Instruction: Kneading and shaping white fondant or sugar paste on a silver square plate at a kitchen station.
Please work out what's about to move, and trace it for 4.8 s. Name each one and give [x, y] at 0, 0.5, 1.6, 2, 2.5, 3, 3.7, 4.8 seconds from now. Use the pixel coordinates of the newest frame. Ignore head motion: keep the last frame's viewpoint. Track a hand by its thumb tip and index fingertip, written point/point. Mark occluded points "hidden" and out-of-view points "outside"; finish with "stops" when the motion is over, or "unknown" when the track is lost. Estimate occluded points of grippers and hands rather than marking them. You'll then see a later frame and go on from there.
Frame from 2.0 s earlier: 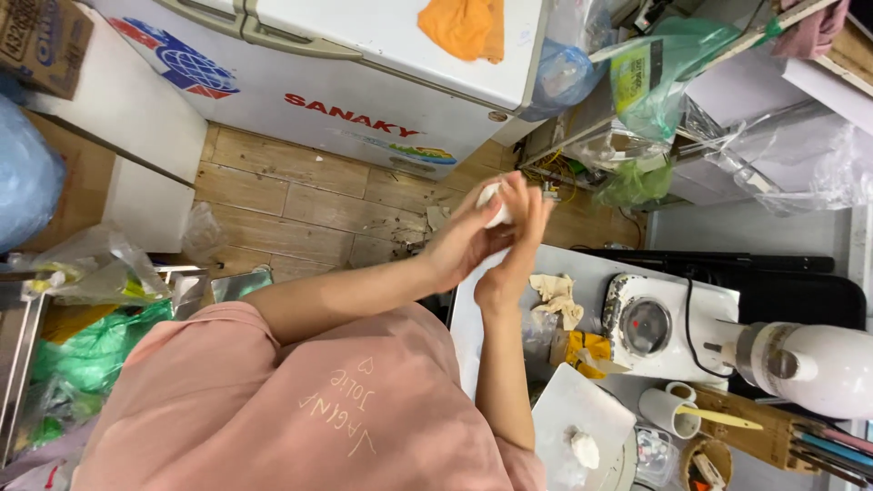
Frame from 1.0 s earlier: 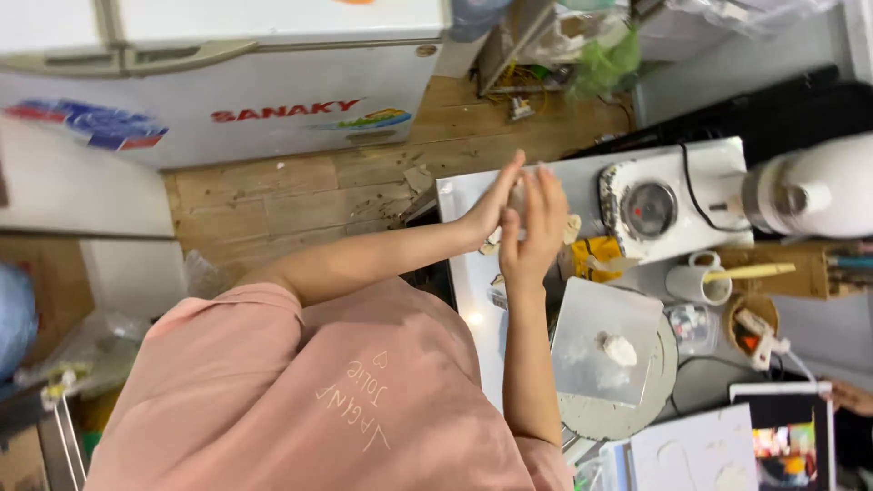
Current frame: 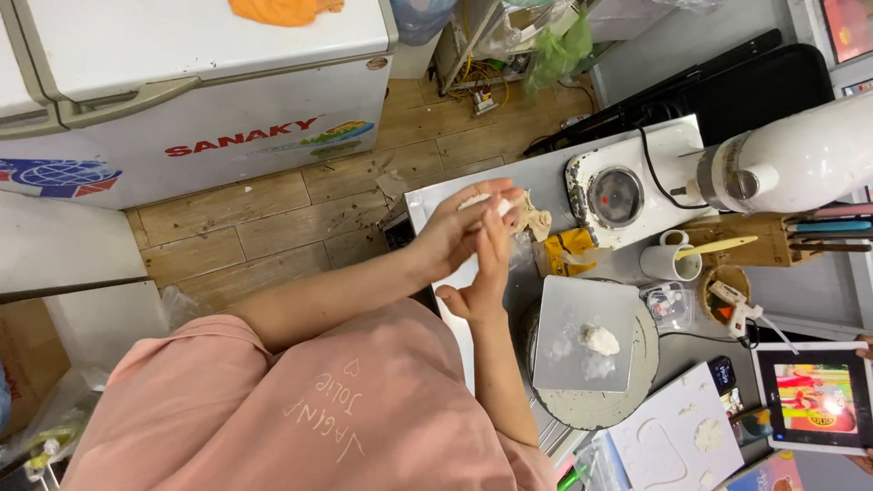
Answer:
large white fondant ball: [486, 205] [465, 228] [504, 227] [489, 274] [418, 273] [466, 334] [495, 361] [554, 335]
white foam board with decorations: [675, 435] [675, 435] [675, 435] [675, 435] [675, 435] [662, 427] [690, 390] [676, 382]
left hand: [485, 193]/[505, 181] [464, 170]/[467, 216] [511, 214]/[532, 201] [514, 243]/[504, 261] [429, 234]/[423, 265] [481, 301]/[474, 326] [500, 328]/[503, 355] [544, 309]/[556, 319]
right hand: [443, 288]/[486, 230] [480, 263]/[501, 246] [497, 297]/[541, 278] [561, 344]/[574, 339] outside outside/[581, 482] [649, 423]/[639, 413] [537, 352]/[573, 342]

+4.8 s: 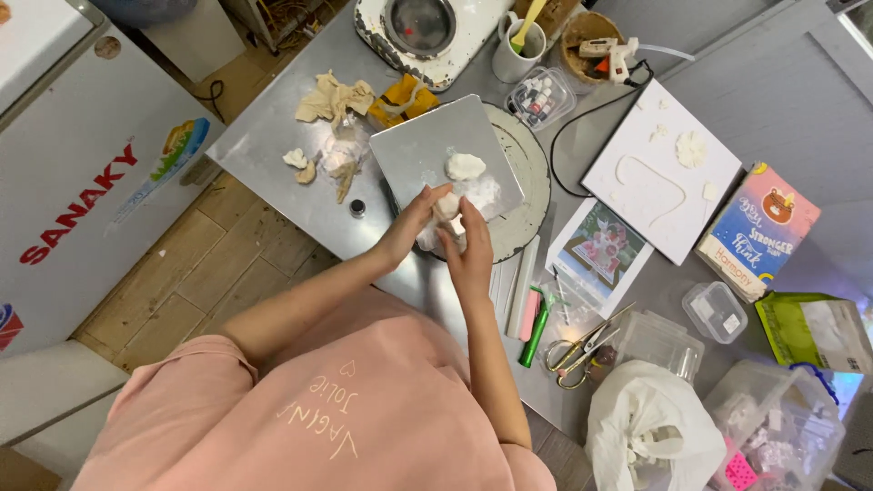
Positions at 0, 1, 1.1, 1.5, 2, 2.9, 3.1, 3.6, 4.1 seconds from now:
silver square plate: [445, 166] [445, 166] [445, 166] [445, 166] [445, 166] [461, 128] [454, 131] [456, 159] [475, 137]
left hand: [415, 187]/[447, 188] [476, 222]/[495, 205] [475, 221]/[492, 208] [480, 153]/[490, 145] [420, 208]/[445, 173] [428, 199]/[446, 189] [436, 202]/[446, 188] [495, 230]/[516, 218] [501, 228]/[524, 204]
right hand: [441, 230]/[464, 199] [424, 218]/[433, 200] [427, 213]/[437, 195] [428, 205]/[442, 191] [441, 199]/[469, 171] [422, 211]/[460, 154] [424, 220]/[469, 141] [515, 213]/[526, 206] [511, 211]/[533, 205]

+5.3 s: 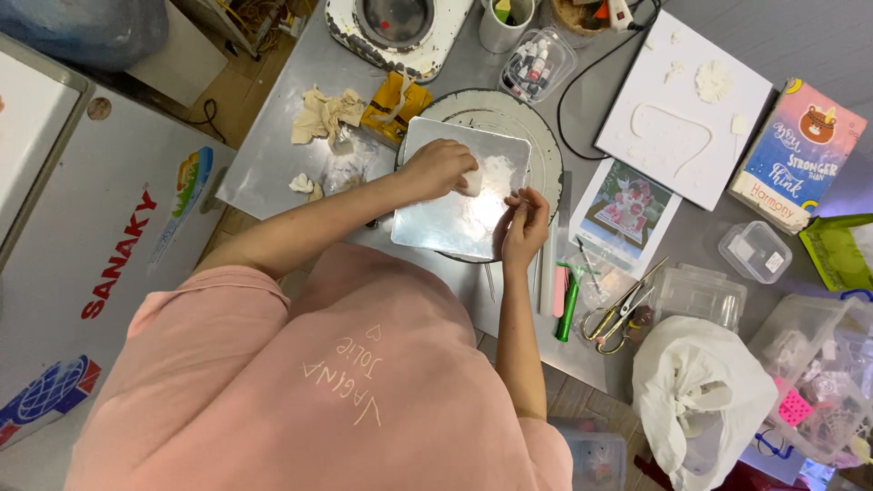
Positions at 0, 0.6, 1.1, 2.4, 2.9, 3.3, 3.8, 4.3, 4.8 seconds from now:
large white fondant ball: [469, 181] hidden hidden [476, 186] [471, 173] [467, 162] [487, 181] [487, 174] [480, 167]
silver square plate: [461, 190] [451, 192] [449, 180] [456, 190] [457, 181] [449, 174] [458, 181] [454, 186] [452, 185]
left hand: [461, 194]/[474, 166] [531, 184]/[551, 157] [535, 194]/[552, 165] [486, 198]/[484, 163] [532, 191]/[550, 161] [528, 196]/[544, 176] [456, 215]/[502, 163] [482, 184]/[493, 157] [471, 176]/[491, 153]
right hand: [524, 203]/[527, 190] [473, 203]/[521, 170] [469, 199]/[506, 184] [479, 204]/[527, 176] [503, 208]/[540, 195] [495, 206]/[533, 193] [503, 213]/[542, 173] [474, 193]/[495, 166] [484, 162]/[514, 152]

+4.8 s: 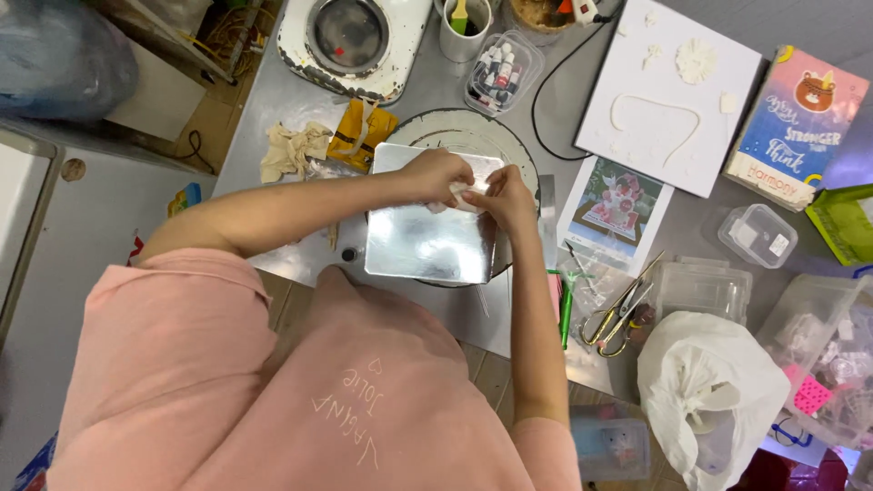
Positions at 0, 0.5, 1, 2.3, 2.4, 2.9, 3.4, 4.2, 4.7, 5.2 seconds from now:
large white fondant ball: [461, 196] [456, 195] [472, 209] [414, 238] hidden hidden hidden [422, 234] [438, 222] hidden
silver square plate: [435, 213] [442, 228] [457, 228] [436, 237] [434, 239] [450, 241] [447, 240] [441, 237] stops
left hand: [453, 207]/[472, 181] [464, 213]/[477, 165] [464, 228]/[499, 177] [467, 216]/[445, 185] [464, 236]/[472, 203] [490, 244]/[498, 212] [496, 228]/[496, 197] [392, 254]/[448, 208] [446, 207]/[456, 201] [496, 250]/[523, 216]
right hand: [465, 193]/[495, 178] [459, 197]/[481, 173] [498, 198]/[517, 177] [416, 258]/[446, 216] [412, 259]/[439, 222] [428, 256]/[454, 218] [417, 270]/[457, 206] [414, 258]/[452, 200] [443, 232]/[456, 198] [435, 269]/[453, 241]

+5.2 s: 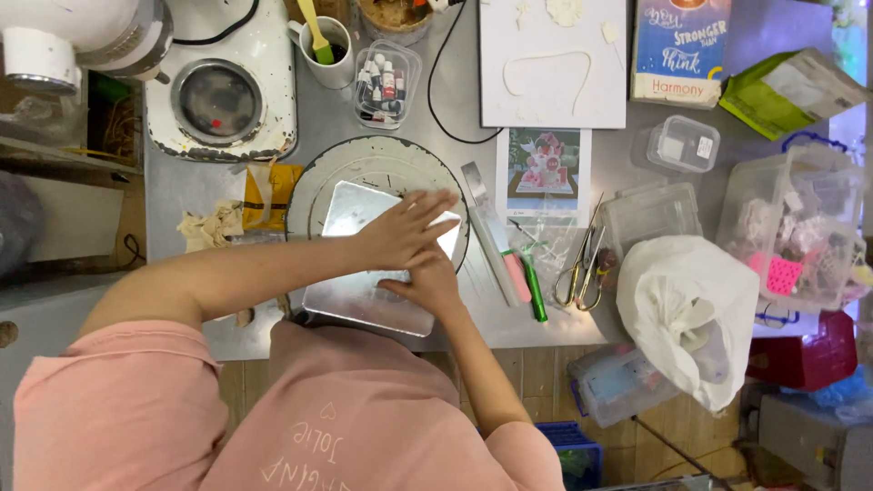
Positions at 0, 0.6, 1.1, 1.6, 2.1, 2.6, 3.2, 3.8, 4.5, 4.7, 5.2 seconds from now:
large white fondant ball: hidden hidden [392, 258] [399, 235] [387, 271] [371, 251] [408, 249] hidden hidden hidden [422, 265]
silver square plate: [382, 259] [369, 266] [380, 266] [383, 265] [387, 269] [391, 256] [397, 244] [376, 266] [373, 266] [376, 249] [393, 249]
left hand: [437, 253]/[452, 212] [448, 258]/[463, 234] [422, 235]/[429, 217] [405, 228]/[410, 211] [425, 245]/[428, 222] [451, 268]/[461, 235] [431, 180]/[443, 172] [447, 259]/[453, 212] [445, 266]/[460, 223] [456, 252]/[465, 215] [411, 300]/[437, 245]
right hand: [386, 287]/[397, 253] [375, 292]/[397, 265] [389, 272]/[408, 242] [383, 279]/[407, 237] [384, 293]/[401, 247] [405, 262]/[415, 238] [393, 262]/[423, 223] [407, 268]/[414, 241] [436, 282]/[455, 256] [428, 276]/[464, 244] [464, 241]/[477, 217]

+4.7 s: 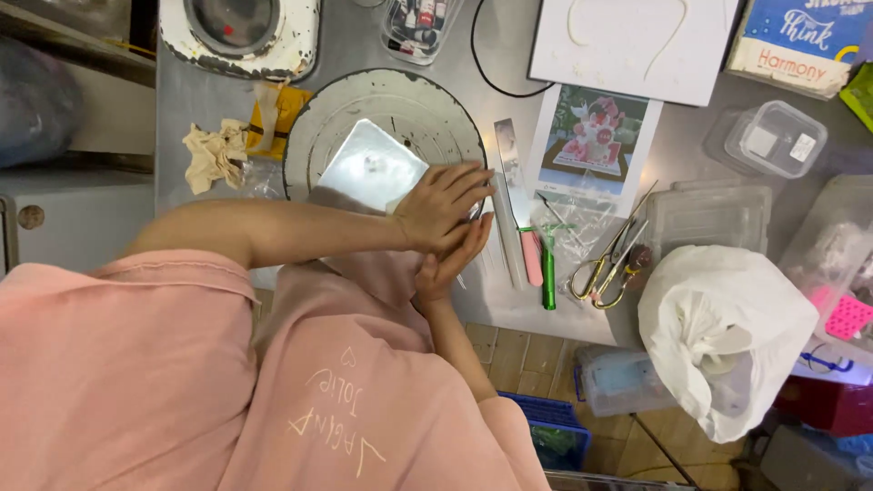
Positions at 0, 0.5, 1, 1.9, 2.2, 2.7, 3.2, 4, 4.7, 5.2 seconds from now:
large white fondant ball: hidden [429, 238] [451, 204] hidden hidden hidden [347, 161] [384, 133] stops
silver square plate: [382, 210] [403, 210] [404, 212] [345, 209] [356, 180] [332, 143] [347, 160] [378, 142] [369, 148] [369, 151]
left hand: [471, 227]/[489, 188] [412, 272]/[450, 220] [449, 205]/[447, 198] [299, 223]/[305, 217] [370, 197]/[391, 152] [392, 201]/[414, 140] [307, 143]/[309, 107] [390, 140]/[379, 108] [370, 136]/[357, 119] [386, 121]/[362, 108]
right hand: [435, 250]/[481, 221] [483, 216]/[503, 190] [481, 215]/[504, 191] [305, 202]/[312, 143] [324, 178]/[305, 132] [298, 164]/[256, 128] [384, 104]/[373, 85] [380, 164]/[402, 122] [389, 152]/[397, 137] [392, 150]/[405, 137]

